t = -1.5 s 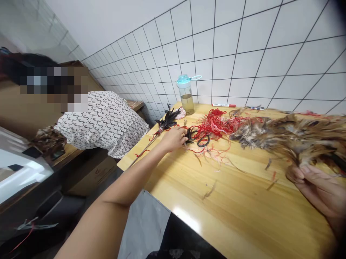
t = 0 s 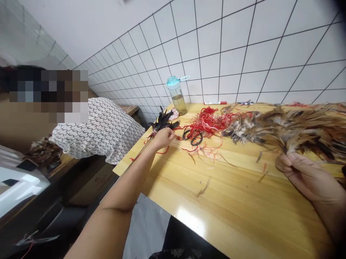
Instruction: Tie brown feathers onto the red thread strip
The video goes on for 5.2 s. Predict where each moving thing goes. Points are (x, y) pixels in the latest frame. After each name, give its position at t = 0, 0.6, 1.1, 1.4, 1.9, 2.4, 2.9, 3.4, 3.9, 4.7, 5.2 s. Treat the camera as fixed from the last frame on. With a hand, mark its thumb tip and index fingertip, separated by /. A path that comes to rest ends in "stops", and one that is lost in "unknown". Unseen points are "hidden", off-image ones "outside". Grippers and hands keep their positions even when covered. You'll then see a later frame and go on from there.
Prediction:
small brown feather bunch: (287, 142) (286, 145) (276, 151) (276, 151) (270, 151) (268, 151) (273, 150) (267, 157) (259, 155) (257, 158) (244, 161)
short red thread: (177, 138) (182, 124) (260, 153) (261, 156) (257, 157) (252, 154) (256, 154) (250, 157) (254, 162) (265, 167) hidden
left hand: (173, 135)/(173, 137) (178, 120)/(176, 122) (250, 146)/(247, 147) (258, 146)/(256, 146) (243, 147)/(242, 147) (243, 149)/(244, 149) (246, 152)/(245, 151) (244, 148)/(242, 147) (245, 150)/(242, 149) (262, 171)/(283, 176) (236, 152)/(243, 153)
right hand: (288, 155)/(290, 166) (285, 157)/(288, 165) (276, 167)/(284, 172) (276, 167)/(279, 171) (270, 163)/(271, 169) (268, 166)/(271, 168) (272, 165)/(276, 172) (274, 174)/(276, 181) (267, 167)/(267, 173) (267, 167)/(260, 164) (259, 164)/(262, 175)

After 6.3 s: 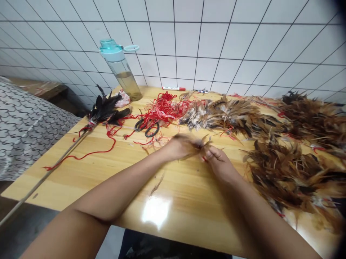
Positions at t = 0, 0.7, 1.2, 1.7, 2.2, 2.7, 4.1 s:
small brown feather bunch: (197, 145) (213, 134) (205, 134) (202, 135) (203, 137) (203, 135) (208, 136)
short red thread: (203, 156) (213, 147) (208, 150) (203, 152) (203, 150) (203, 151) (204, 147)
left hand: (195, 147)/(195, 152) (204, 153)/(208, 155) (203, 149)/(210, 147) (203, 149)/(208, 150) (202, 148)/(204, 149) (203, 147)/(206, 148) (204, 144)/(206, 146)
right hand: (202, 150)/(203, 161) (210, 145)/(214, 150) (205, 149)/(208, 152) (202, 150)/(207, 155) (200, 147)/(204, 156) (201, 145)/(203, 153) (202, 145)/(203, 153)

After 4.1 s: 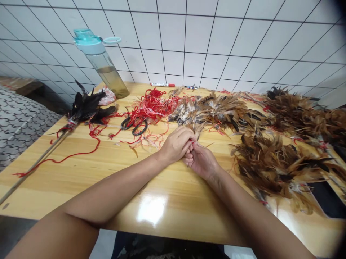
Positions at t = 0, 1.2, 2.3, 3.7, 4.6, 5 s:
small brown feather bunch: (197, 132) (190, 137) (190, 140) (192, 141) (190, 139) (189, 138)
short red thread: (192, 142) (187, 143) (187, 148) (192, 143) stops
left hand: (192, 140)/(195, 142) (183, 139)/(186, 141) (185, 144)/(188, 149) (185, 141)/(186, 143) (185, 140)/(184, 140) (187, 138)/(184, 137)
right hand: (191, 141)/(192, 148) (195, 139)/(193, 138) (190, 147)/(188, 147) (194, 141)/(196, 144) (196, 141)/(197, 143) (194, 143)/(194, 144)

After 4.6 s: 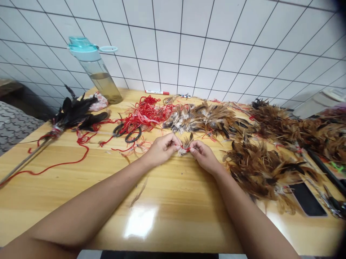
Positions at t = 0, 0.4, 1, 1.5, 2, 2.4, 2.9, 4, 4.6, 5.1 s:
small brown feather bunch: (185, 146) (184, 145) (187, 147) (190, 145) (189, 150) (186, 152) (186, 146) (197, 142) (195, 141) (188, 144)
short red thread: (184, 148) (186, 148) (185, 147) (187, 147) (186, 154) (184, 156) hidden (190, 150) stops
left hand: (180, 146)/(178, 146) (182, 145)/(178, 144) (182, 147)/(179, 147) (181, 147)/(179, 149) (187, 150)/(183, 153) (189, 150)/(181, 153) (188, 155)/(189, 147) (189, 151)/(186, 149) (189, 154)/(184, 151) (188, 155)/(185, 149)
right hand: (190, 148)/(191, 150) (189, 150)/(189, 151) (190, 151)/(191, 159) (194, 149)/(197, 156) (187, 153)/(189, 162) (185, 157)/(185, 162) (188, 149)/(188, 156) (195, 143)/(197, 147) (186, 149)/(189, 151) (188, 152)/(187, 154)

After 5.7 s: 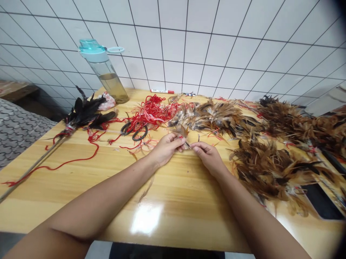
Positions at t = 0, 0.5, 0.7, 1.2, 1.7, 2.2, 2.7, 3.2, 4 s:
small brown feather bunch: (183, 136) (185, 136) (184, 135) (184, 136) (182, 135) (181, 135) (181, 135) (184, 136) (171, 126)
short red thread: (181, 137) (181, 141) (189, 142) (192, 141) (190, 138) (189, 140) (188, 140) (190, 142) (181, 129)
left hand: (188, 140)/(184, 141) (190, 144)/(186, 144) (190, 143)/(186, 144) (192, 144)/(187, 145) (189, 142)/(185, 143) (189, 142)/(185, 143) (189, 142)/(185, 143) (193, 146)/(188, 144) (182, 133)/(178, 134)
right hand: (192, 148)/(189, 148) (189, 151)/(188, 154) (189, 150)/(189, 153) (189, 151)/(190, 155) (190, 149)/(189, 150) (192, 148)/(191, 149) (192, 147)/(192, 149) (191, 149)/(191, 151) (197, 147)/(197, 153)

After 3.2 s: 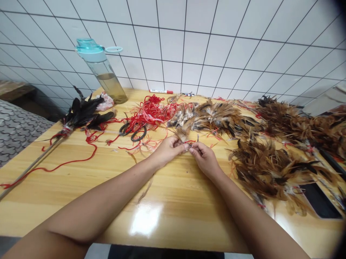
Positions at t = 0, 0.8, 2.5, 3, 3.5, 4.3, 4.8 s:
small brown feather bunch: (183, 136) (170, 127) (274, 177) hidden hidden hidden hidden
short red thread: (189, 142) (180, 130) hidden hidden hidden hidden hidden
single thin dark feather: (197, 141) (189, 143) hidden (194, 143) (202, 141) (173, 142) (188, 145)
left hand: (192, 146)/(187, 145) (181, 133)/(177, 135) (264, 187)/(265, 184) (188, 168)/(192, 171) (182, 167)/(186, 170) (174, 143)/(176, 145) (192, 130)/(193, 127)

